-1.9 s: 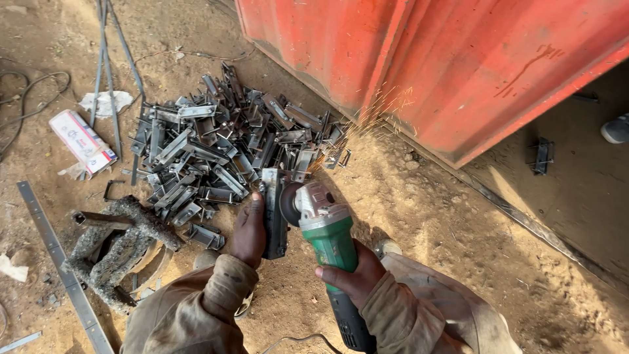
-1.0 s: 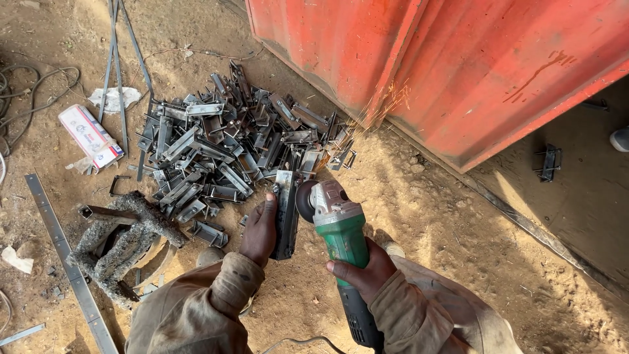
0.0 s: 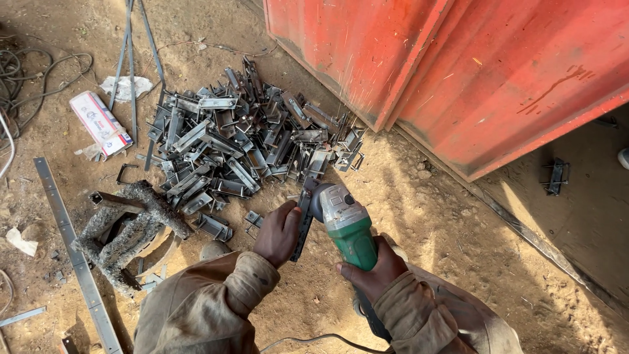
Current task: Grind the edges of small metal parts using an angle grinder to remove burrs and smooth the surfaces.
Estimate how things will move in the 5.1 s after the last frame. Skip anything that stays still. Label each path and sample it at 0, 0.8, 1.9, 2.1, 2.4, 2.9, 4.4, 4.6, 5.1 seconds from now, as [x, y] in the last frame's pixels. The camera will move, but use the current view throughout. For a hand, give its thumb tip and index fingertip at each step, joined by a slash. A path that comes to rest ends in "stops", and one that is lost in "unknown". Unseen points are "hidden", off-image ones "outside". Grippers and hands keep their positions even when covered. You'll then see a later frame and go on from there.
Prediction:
green angle grinder: [351, 236] [358, 234] [361, 232] [359, 233] [359, 234] [362, 229] [360, 236] [358, 236] [377, 237]
steel angle bracket: [304, 219] [308, 223] [308, 230] [304, 224] [307, 227] [311, 232] [313, 219] [312, 220] [331, 216]
left hand: [297, 206]/[296, 224] [301, 210]/[300, 229] [304, 215]/[293, 232] [300, 211]/[295, 229] [304, 214]/[300, 233] [308, 216]/[306, 236] [297, 213]/[303, 225] [297, 213]/[301, 226] [323, 211]/[331, 210]
right hand: [340, 266]/[361, 251] [347, 263]/[368, 244] [349, 260]/[370, 246] [347, 262]/[366, 243] [348, 263]/[369, 245] [349, 255]/[372, 237] [348, 257]/[357, 249] [346, 259]/[351, 252] [367, 262]/[376, 260]

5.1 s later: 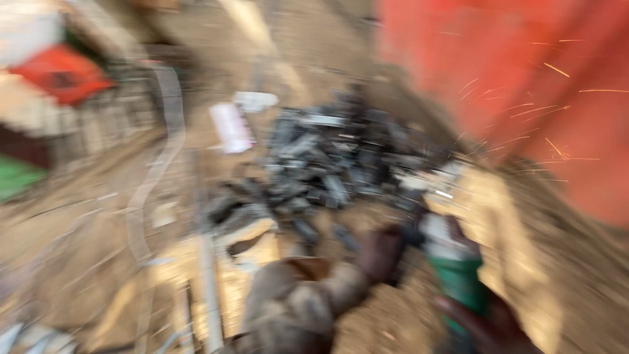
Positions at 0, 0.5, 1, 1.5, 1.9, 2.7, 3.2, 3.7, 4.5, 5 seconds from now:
green angle grinder: [456, 278] [444, 274] [440, 280] [442, 277] [436, 278] [434, 277] [439, 276] stops
steel angle bracket: [406, 244] [385, 246] [382, 245] [383, 246] [381, 252] [377, 241] [371, 230] [375, 240] stops
left hand: [398, 237]/[406, 238] [375, 237]/[384, 247] [372, 233]/[386, 247] [373, 233]/[378, 248] [375, 236]/[388, 247] [367, 230]/[369, 247] [366, 212]/[374, 233] [366, 215]/[374, 240] stops
right hand: [440, 303]/[451, 303] [427, 294]/[435, 291] [424, 300]/[432, 295] [425, 298]/[435, 295] [418, 302]/[432, 292] [416, 301]/[428, 291] [421, 298]/[434, 290] stops

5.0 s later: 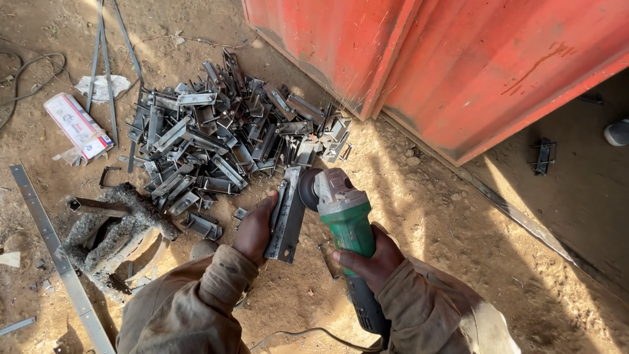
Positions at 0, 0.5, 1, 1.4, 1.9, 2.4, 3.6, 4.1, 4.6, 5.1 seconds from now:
green angle grinder: [349, 225] [351, 224] [353, 225] [352, 224] [353, 224] [348, 229] [317, 256] [320, 254] [320, 257] [325, 248]
steel angle bracket: [287, 214] [289, 216] [288, 216] [286, 216] [288, 217] [282, 210] [239, 182] [246, 184] [242, 184] [230, 169]
left hand: [272, 192]/[285, 216] [275, 195]/[276, 224] [278, 194]/[281, 215] [271, 195]/[276, 214] [278, 194]/[283, 212] [266, 190]/[281, 212] [212, 171]/[243, 161] [222, 171]/[250, 159] [217, 173]/[245, 163] [202, 170]/[228, 151]
right hand: [337, 253]/[350, 241] [339, 251]/[347, 238] [333, 249]/[348, 237] [335, 248]/[349, 236] [335, 250]/[349, 237] [334, 257]/[342, 239] [308, 288]/[322, 270] [310, 285]/[323, 267] [309, 289]/[325, 269] [315, 279]/[328, 262]

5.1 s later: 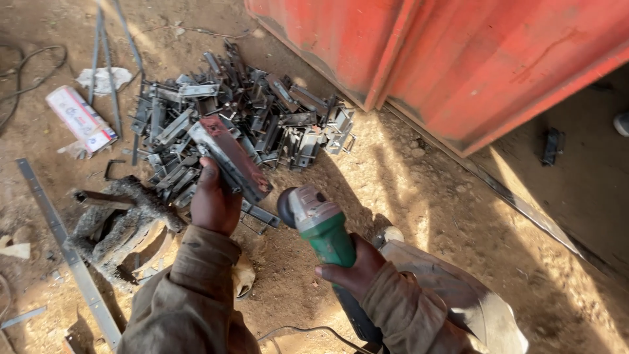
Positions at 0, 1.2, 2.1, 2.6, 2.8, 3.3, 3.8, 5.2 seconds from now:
green angle grinder: [328, 238] [325, 242] [353, 220] [355, 216] [349, 216] [340, 227] [338, 229] [353, 226]
steel angle bracket: [232, 159] [242, 166] [293, 198] [277, 187] [287, 197] [254, 180] [263, 177] [274, 193]
left hand: [204, 160]/[230, 141] [212, 161]/[239, 146] [276, 180]/[296, 191] [259, 169]/[283, 174] [270, 176]/[287, 187] [235, 165]/[252, 179] [249, 169]/[263, 178] [252, 180]/[250, 174]
right hand: [318, 269]/[331, 252] [315, 274]/[327, 256] [335, 249]/[351, 239] [335, 243]/[353, 232] [329, 243]/[347, 231] [324, 254]/[337, 240] [325, 258]/[338, 242] [338, 253]/[348, 237]

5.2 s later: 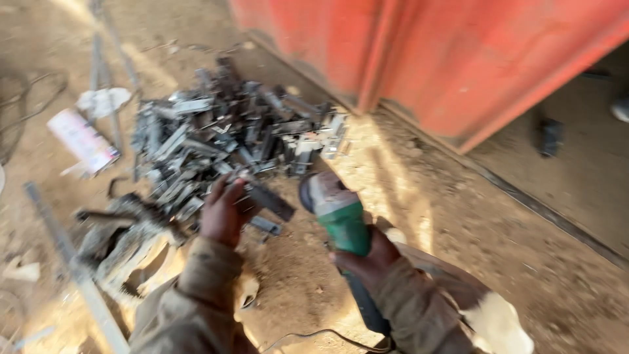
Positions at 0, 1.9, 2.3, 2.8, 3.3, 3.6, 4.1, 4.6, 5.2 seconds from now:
green angle grinder: [345, 226] [217, 256] [340, 233] [335, 234] [308, 246] [295, 249] [287, 252] [298, 246] [302, 246]
steel angle bracket with pin: hidden [87, 261] [256, 203] [263, 195] [231, 207] [211, 211] [207, 215] [218, 206] [228, 206]
left hand: [240, 184]/[237, 178] [87, 265]/[76, 261] [246, 200]/[248, 203] [250, 196]/[264, 195] [221, 204]/[244, 209] [204, 210]/[226, 209] [200, 215]/[223, 210] [223, 213]/[234, 216] [231, 215]/[245, 209]
right hand: [330, 254]/[340, 238] [210, 295]/[234, 280] [325, 264]/[334, 244] [322, 264]/[332, 248] [301, 279]/[307, 264] [288, 284]/[296, 270] [277, 285]/[286, 271] [289, 277]/[297, 264] [293, 279]/[300, 263]

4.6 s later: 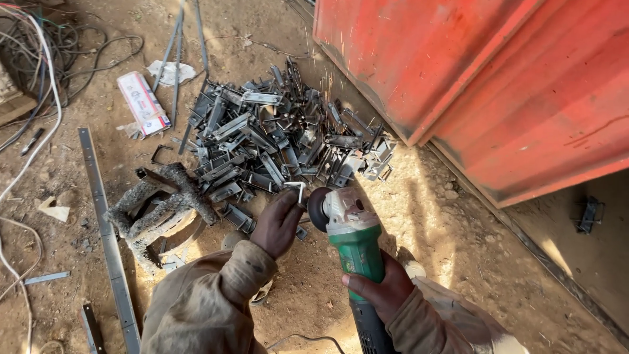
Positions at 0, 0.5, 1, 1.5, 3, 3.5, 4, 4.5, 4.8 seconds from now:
green angle grinder: [358, 250] [363, 250] [365, 249] [363, 248] [373, 245] [373, 245] [374, 246] [379, 241] [370, 242]
steel angle bracket with pin: [297, 195] [307, 196] [302, 194] [301, 196] [311, 192] [315, 197] [318, 200] [322, 204] [319, 212]
left hand: [301, 201]/[307, 207] [309, 204]/[318, 203] [298, 193]/[311, 192] [301, 195]/[313, 190] [313, 201]/[316, 205] [316, 206]/[322, 204] [319, 210]/[323, 212] [320, 209]/[322, 218] [311, 209]/[321, 206]
right hand: [346, 276]/[352, 267] [351, 278]/[357, 266] [354, 279]/[358, 268] [352, 280]/[358, 268] [358, 272]/[369, 262] [358, 273]/[368, 261] [359, 272]/[371, 263] [360, 264]/[373, 256] [357, 269]/[366, 260]

